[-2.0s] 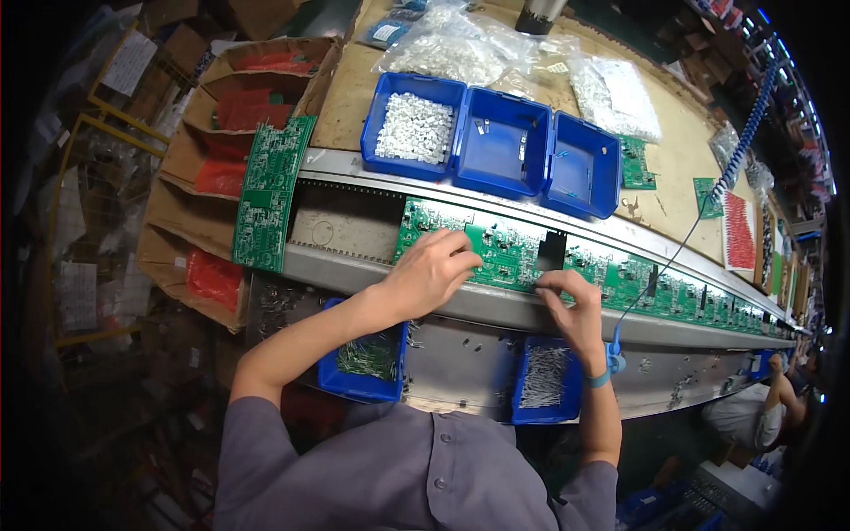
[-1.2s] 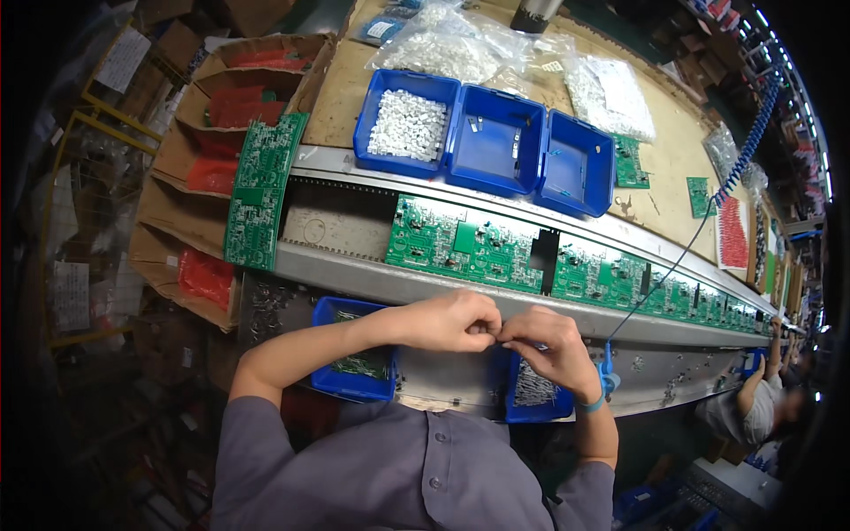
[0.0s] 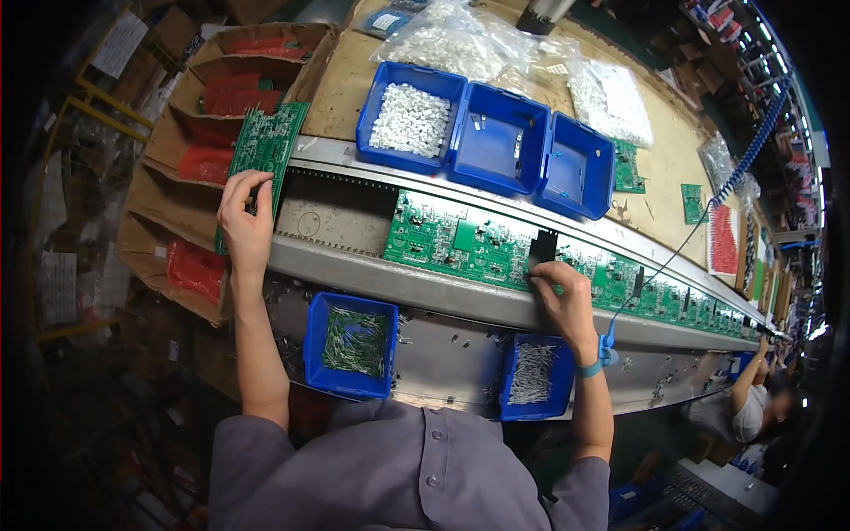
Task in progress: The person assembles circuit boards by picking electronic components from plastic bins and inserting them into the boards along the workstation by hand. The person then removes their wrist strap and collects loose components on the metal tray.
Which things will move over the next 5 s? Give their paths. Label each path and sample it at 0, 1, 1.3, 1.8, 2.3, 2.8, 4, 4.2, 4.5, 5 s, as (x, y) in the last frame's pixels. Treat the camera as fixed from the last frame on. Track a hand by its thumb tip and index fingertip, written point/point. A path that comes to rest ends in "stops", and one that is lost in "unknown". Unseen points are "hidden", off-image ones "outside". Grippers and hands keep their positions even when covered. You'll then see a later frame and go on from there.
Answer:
green circuit board: (263, 170) (262, 172) (260, 168) (267, 157) (262, 149) (438, 218) (420, 231) (418, 231) (440, 238) (440, 238)
green circuit board: (461, 240) (461, 240) (461, 240) (465, 241) (491, 247) (581, 272) (570, 278) stops
green circuit board: (598, 273) (598, 273) (598, 273) (604, 276) (623, 285) (678, 297) (672, 308) stops
green circuit board: (664, 296) (664, 296) (664, 296) (681, 298) (702, 310) (727, 315) (717, 325) stops
left hand: (265, 183)/(265, 175) (269, 185)/(268, 177) (278, 194)/(253, 169) (276, 201)/(242, 172) (254, 192)/(230, 160) (359, 260)/(378, 202) (365, 232)/(353, 200) (367, 230)/(357, 198) (369, 230)/(364, 204) (393, 229)/(393, 209)
right hand: (536, 278)/(535, 271) (531, 283)/(528, 277) (526, 286)/(523, 279) (376, 284)/(383, 243) (397, 285)/(407, 250) (494, 295)/(494, 268) (570, 284)/(565, 255) (537, 245)/(537, 215) (459, 150)/(454, 137) (430, 119)/(432, 123)

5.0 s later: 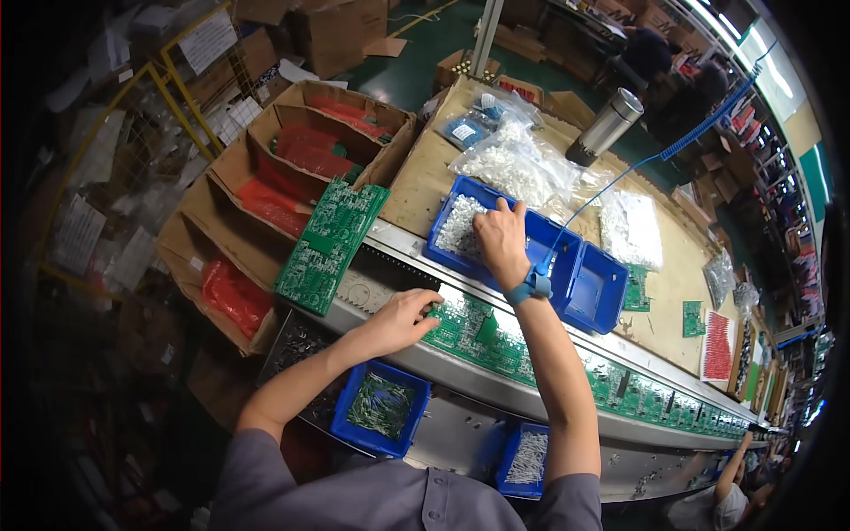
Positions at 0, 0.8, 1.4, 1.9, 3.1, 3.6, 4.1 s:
left hand: (436, 318)/(438, 301) (457, 225)/(458, 226) (447, 280)/(450, 274) (431, 292)/(434, 288) (479, 276)/(488, 271) (530, 251)/(523, 253) (532, 252)/(527, 253)
right hand: (482, 229)/(482, 233) (508, 327)/(501, 322) (504, 330)/(498, 326) (526, 257)/(526, 249) (545, 309)/(543, 300) (511, 337)/(509, 330) (507, 335)/(504, 327)

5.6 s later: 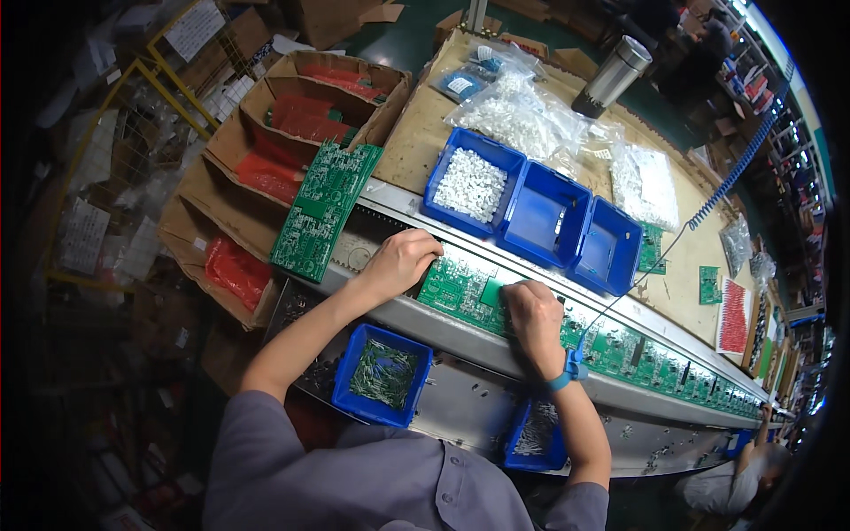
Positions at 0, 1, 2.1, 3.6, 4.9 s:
left hand: (432, 255)/(437, 251) (434, 256)/(437, 251) (434, 257)/(439, 254) (451, 269)/(461, 258) (450, 240)/(452, 229)
right hand: (513, 296)/(508, 293) (511, 297)/(508, 292) (512, 298)/(510, 294) (601, 248)/(604, 244) (529, 292)/(527, 279)

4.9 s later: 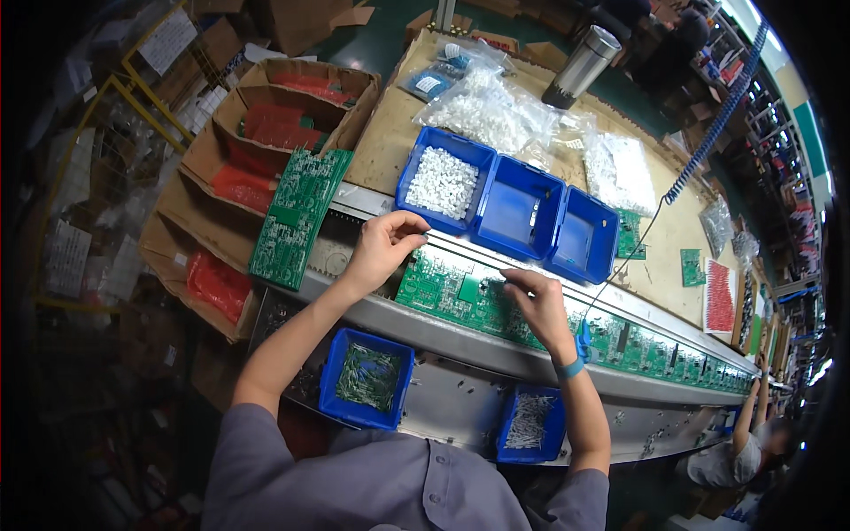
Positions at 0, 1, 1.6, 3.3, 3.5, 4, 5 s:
left hand: (424, 239)/(426, 229) (417, 236)/(418, 229) (415, 241)/(416, 235) (422, 246)/(424, 244) (420, 246)/(423, 247) (453, 341)/(458, 311) (436, 386)/(437, 368)
right hand: (508, 285)/(505, 273) (500, 276)/(498, 269) (498, 280)/(495, 276) (500, 284)/(492, 270) (491, 293)/(494, 283) (482, 289)/(494, 284) (502, 290)/(500, 281)

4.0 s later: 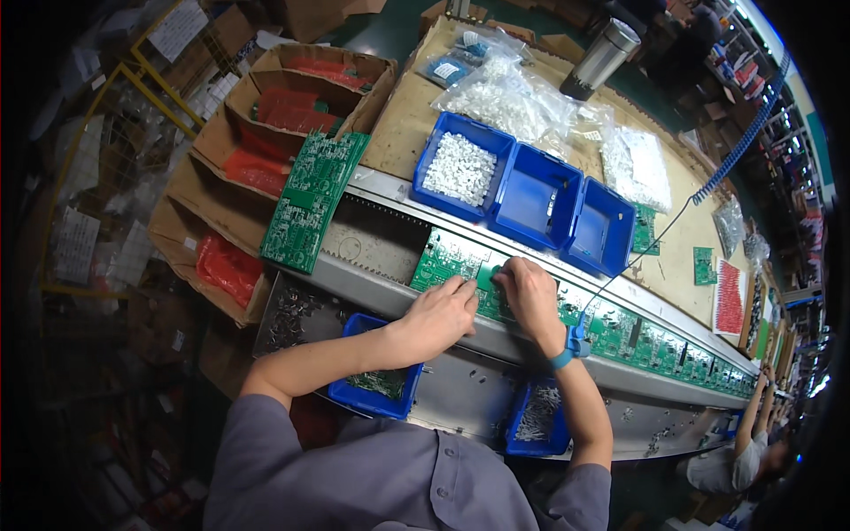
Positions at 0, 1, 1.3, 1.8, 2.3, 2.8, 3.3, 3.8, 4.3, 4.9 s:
left hand: (466, 330)/(472, 299) (447, 374)/(448, 357) (448, 377)/(452, 359) (459, 385)/(456, 378) (457, 380)/(454, 372) (458, 385)/(457, 379) (445, 386)/(453, 379) (430, 335)/(439, 334) (435, 263)/(448, 249) (437, 258)/(450, 246)
right hand: (497, 278)/(509, 273) (517, 280)/(515, 270) (513, 277)/(512, 270) (510, 276)/(508, 270) (509, 275)/(507, 270) (510, 275)/(505, 271) (508, 277)/(505, 273) (508, 285)/(506, 279) (449, 382)/(449, 377) (458, 384)/(455, 378)

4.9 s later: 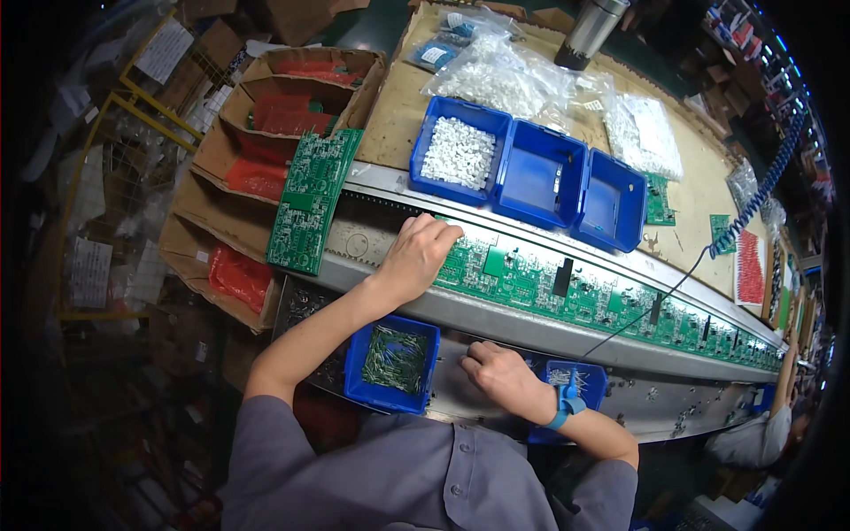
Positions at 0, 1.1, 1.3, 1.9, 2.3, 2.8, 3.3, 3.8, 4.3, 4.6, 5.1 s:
left hand: (445, 248)/(456, 233) (475, 366)/(478, 352) (474, 369)/(475, 358) (473, 371)/(472, 364) (472, 367)/(474, 362) (452, 258)/(457, 253) (450, 248)/(458, 239) (448, 246)/(459, 238) (452, 251)/(465, 241) (474, 346)/(480, 340) (458, 373)/(467, 368)
right hand: (476, 375)/(472, 369) (536, 273)/(531, 267) (535, 273)/(530, 266) (531, 274)/(532, 268) (517, 346)/(515, 340) (506, 379)/(499, 369) (530, 346)/(525, 339) (544, 294)/(538, 285) (531, 273)/(527, 272) (531, 272)/(525, 269) (527, 273)/(524, 265)

